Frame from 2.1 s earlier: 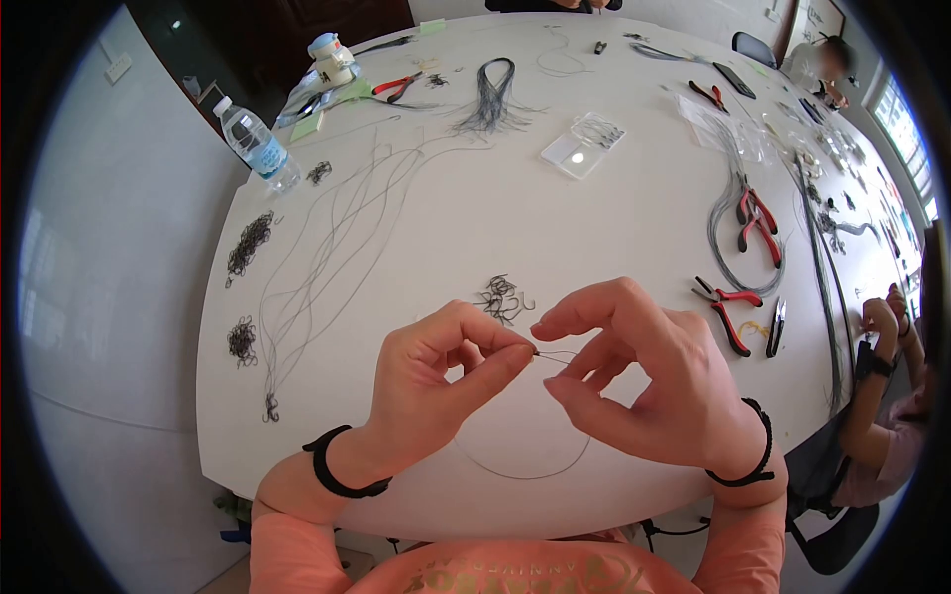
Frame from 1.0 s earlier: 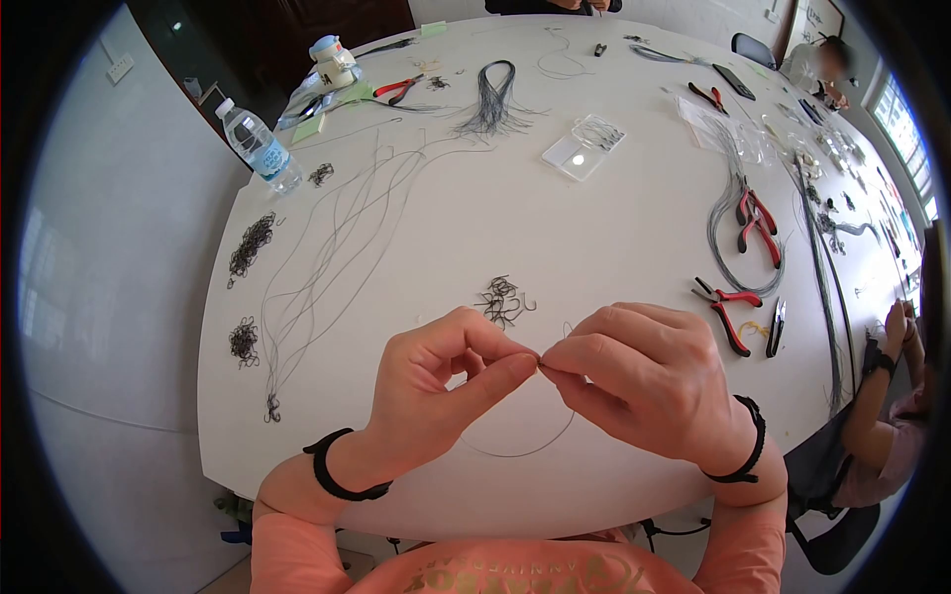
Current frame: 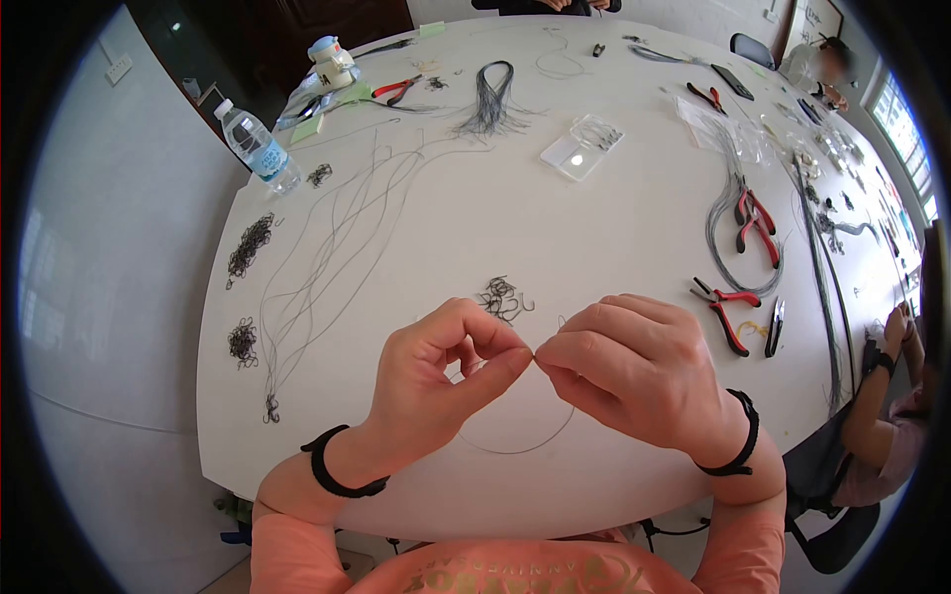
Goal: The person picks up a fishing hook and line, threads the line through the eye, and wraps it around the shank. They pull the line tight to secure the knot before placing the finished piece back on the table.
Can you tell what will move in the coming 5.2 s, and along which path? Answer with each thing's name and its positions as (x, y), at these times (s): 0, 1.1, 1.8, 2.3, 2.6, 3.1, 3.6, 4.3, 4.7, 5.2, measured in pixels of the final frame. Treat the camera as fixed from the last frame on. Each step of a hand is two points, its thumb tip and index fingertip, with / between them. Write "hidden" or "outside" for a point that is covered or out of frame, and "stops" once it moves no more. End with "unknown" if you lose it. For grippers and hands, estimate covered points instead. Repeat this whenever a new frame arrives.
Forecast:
small dark fishing hook: (532, 355) (514, 339) (528, 350) (531, 364) (515, 342) (512, 334) (530, 348) (520, 340) (515, 333) (530, 344)
thin gray fishing line: (526, 450) (521, 451) (530, 425) (545, 425) (525, 438) (519, 432) (538, 418) (534, 424) (515, 429) (538, 410)
left hand: (520, 358)/(513, 351) (502, 341)/(495, 340) (510, 351)/(505, 351) (512, 366)/(507, 360) (500, 347)/(490, 346) (498, 338)/(489, 340) (513, 345)/(515, 341) (505, 348)/(494, 345) (498, 337)/(496, 336) (508, 344)/(512, 340)
right hand: (565, 370)/(572, 358) (524, 360)/(527, 350) (572, 376)/(575, 354) (539, 336)/(547, 328) (518, 344)/(525, 350) (515, 371)/(524, 369) (564, 352)/(560, 339) (525, 343)/(530, 339) (524, 363)/(527, 362) (565, 351)/(566, 345)

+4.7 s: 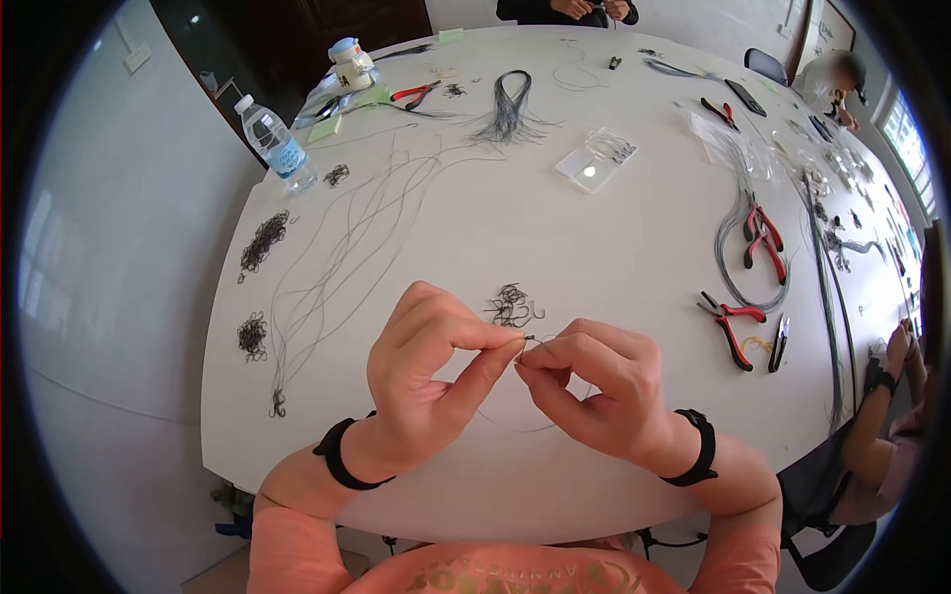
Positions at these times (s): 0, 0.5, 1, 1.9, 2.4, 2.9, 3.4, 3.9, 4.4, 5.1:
small dark fishing hook: (528, 337) (541, 349) (542, 358) (530, 337) (543, 353) (544, 364) (531, 356) (527, 342) (543, 357) (549, 365)
thin gray fishing line: (523, 431) (546, 413) (565, 414) (526, 367) (548, 388) (565, 370) (535, 428) (542, 350) (540, 388) (559, 382)
left hand: (510, 341)/(509, 339) (520, 348)/(525, 344) (526, 366)/(527, 356) (508, 340)/(516, 334) (521, 356)/(523, 352) (528, 370)/(525, 361) (522, 362)/(513, 357) (504, 347)/(507, 341) (515, 364)/(530, 351) (525, 372)/(533, 360)
right hand: (534, 367)/(538, 366) (574, 357)/(576, 350) (559, 330)/(569, 324) (541, 374)/(550, 378) (579, 357)/(575, 341) (563, 336)/(572, 331) (537, 356)/(540, 359) (539, 381)/(541, 378) (574, 374)/(564, 366) (572, 345)/(578, 343)

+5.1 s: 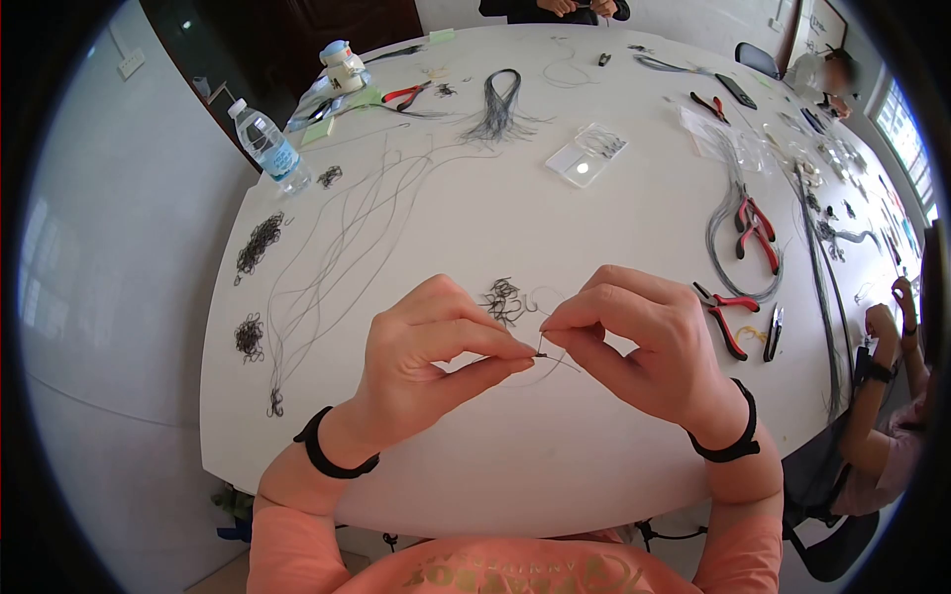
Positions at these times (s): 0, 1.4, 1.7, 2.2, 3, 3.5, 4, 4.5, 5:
small dark fishing hook: (539, 355) (518, 325) (518, 321) (537, 343) (521, 330) (521, 325) (533, 344) stops
thin gray fishing line: (550, 371) (512, 396) (509, 385) (538, 369) (516, 392) (508, 359) (523, 369) (531, 377) (525, 382)
left hand: (516, 363)/(523, 350) (493, 330)/(497, 328) (488, 327)/(498, 320) (506, 346)/(516, 340) (503, 337)/(504, 332) (492, 328)/(506, 323) (509, 346)/(515, 340) (507, 348)/(517, 344) (506, 345)/(510, 339)
right hand: (562, 334)/(567, 331) (523, 355)/(534, 355) (533, 362)/(540, 362) (564, 337)/(564, 329) (528, 343)/(541, 344) (526, 362)/(534, 360) (564, 346)/(560, 339) (555, 320)/(564, 312) (528, 341)/(530, 337)

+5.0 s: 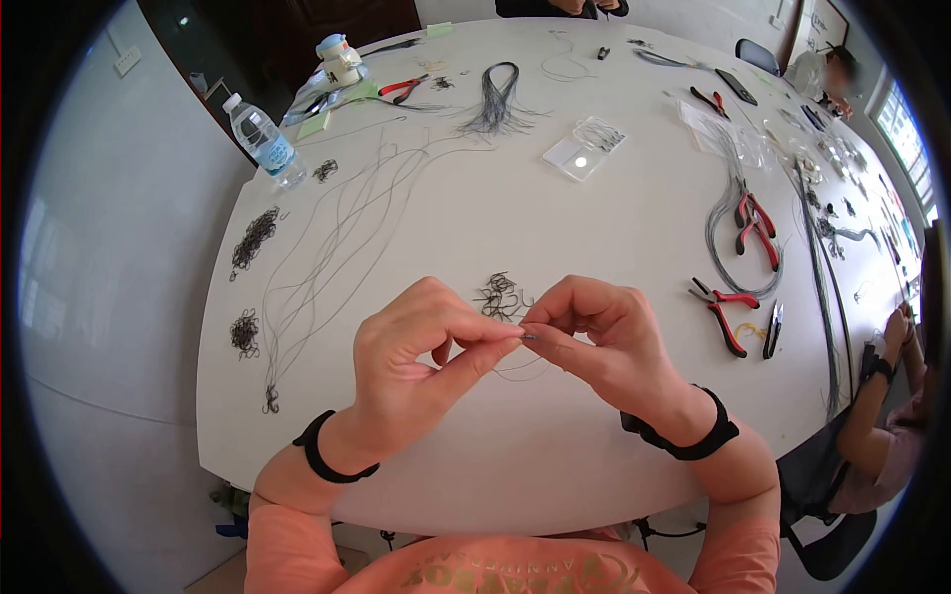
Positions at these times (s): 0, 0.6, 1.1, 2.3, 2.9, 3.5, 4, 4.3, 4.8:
small dark fishing hook: (528, 336) (516, 318) (528, 337) (440, 288) (373, 273) (505, 328) (515, 345) (517, 348) (478, 310)
thin gray fishing line: (522, 379) (500, 363) (521, 359) (473, 367) (479, 364) (525, 426) stops
left hand: (502, 341)/(506, 335) (490, 324)/(494, 317) (501, 335)/(510, 335) (419, 292)/(421, 295) (340, 275)/(356, 274) (487, 334)/(480, 324) (497, 347)/(491, 340) (498, 351)/(490, 342) (463, 319)/(452, 313)
right hand: (525, 336)/(526, 333) (515, 354)/(526, 351) (556, 336)/(553, 329) (510, 383)/(520, 369) (540, 402)/(559, 371) (547, 360)/(561, 317) (540, 360)/(556, 364) (554, 367)/(566, 369) (572, 368)/(592, 368)

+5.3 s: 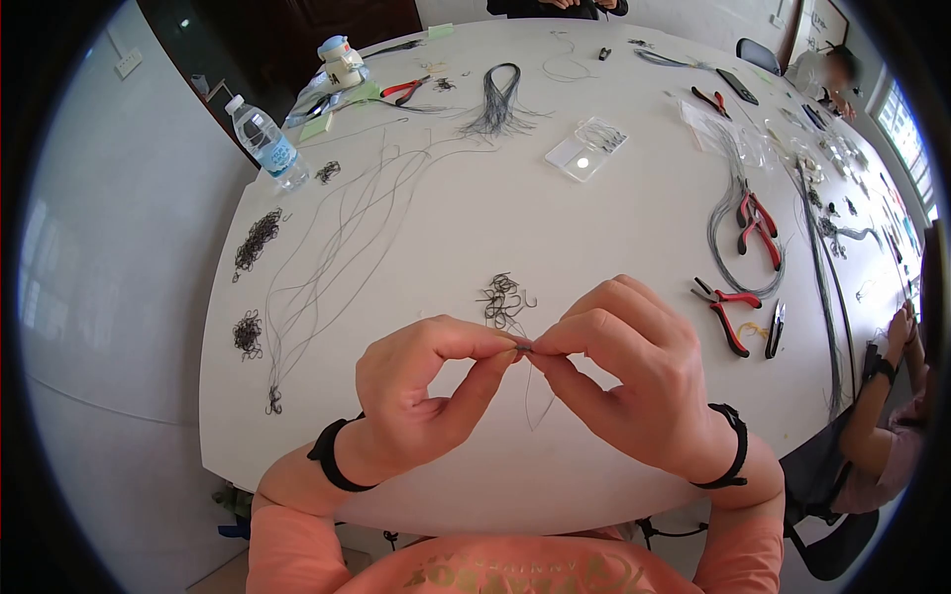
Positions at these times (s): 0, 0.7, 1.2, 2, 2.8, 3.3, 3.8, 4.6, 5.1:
small dark fishing hook: (522, 349) (523, 343) (524, 345) (526, 341) (515, 332) (476, 314) (481, 310) (474, 290) (461, 282)
thin gray fishing line: (530, 423) (539, 429) (540, 432) (539, 430) (549, 430) (503, 397) (516, 381) (504, 337) (578, 229)
left hand: (501, 350)/(498, 348) (508, 348)/(498, 345) (509, 351)/(498, 347) (509, 347)/(501, 345) (499, 339)/(486, 334) (459, 322)/(444, 321) (463, 317)/(452, 315) (451, 299)/(445, 298) (435, 282)/(434, 287)
right hand: (545, 353)/(558, 347) (558, 356)/(578, 360) (541, 355)/(561, 342) (551, 353)/(561, 355) (567, 359)/(584, 334) (494, 330)/(514, 320) (510, 316)/(521, 316) (568, 285)/(583, 289) (731, 186)/(745, 194)

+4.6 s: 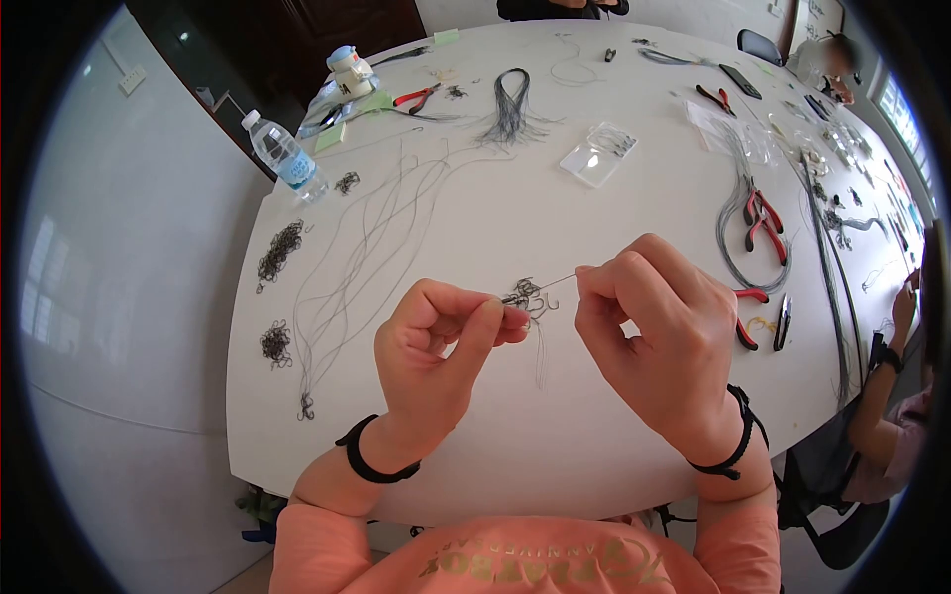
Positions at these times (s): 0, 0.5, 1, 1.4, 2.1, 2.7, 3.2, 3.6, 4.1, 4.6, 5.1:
small dark fishing hook: (510, 300) (498, 293) (499, 292) (508, 300) (520, 309) (519, 310) (522, 321) (515, 315) (521, 316) (505, 309) (496, 309)
thin gray fishing line: (539, 342) (603, 245) (659, 238) (675, 255) (692, 276) (647, 346) (541, 325) (560, 327) (537, 316) (546, 302) (550, 301)
left hand: (489, 309)/(483, 308) (474, 294)/(473, 298) (478, 292)/(477, 298) (487, 299)/(484, 303) (503, 311)/(500, 313) (504, 312)/(503, 313) (507, 325)/(501, 319) (501, 320)/(495, 320) (500, 317)/(497, 315) (485, 314)/(478, 308) (476, 314)/(471, 311)
right hand: (593, 293)/(608, 298) (736, 200)/(748, 208) (849, 178)/(848, 175) (865, 203)/(862, 203) (884, 235)/(883, 230) (836, 194)/(836, 155) (545, 338)/(553, 326) (537, 325)/(548, 325) (562, 324)/(572, 325) (579, 309)/(597, 317) (585, 308)/(602, 311)

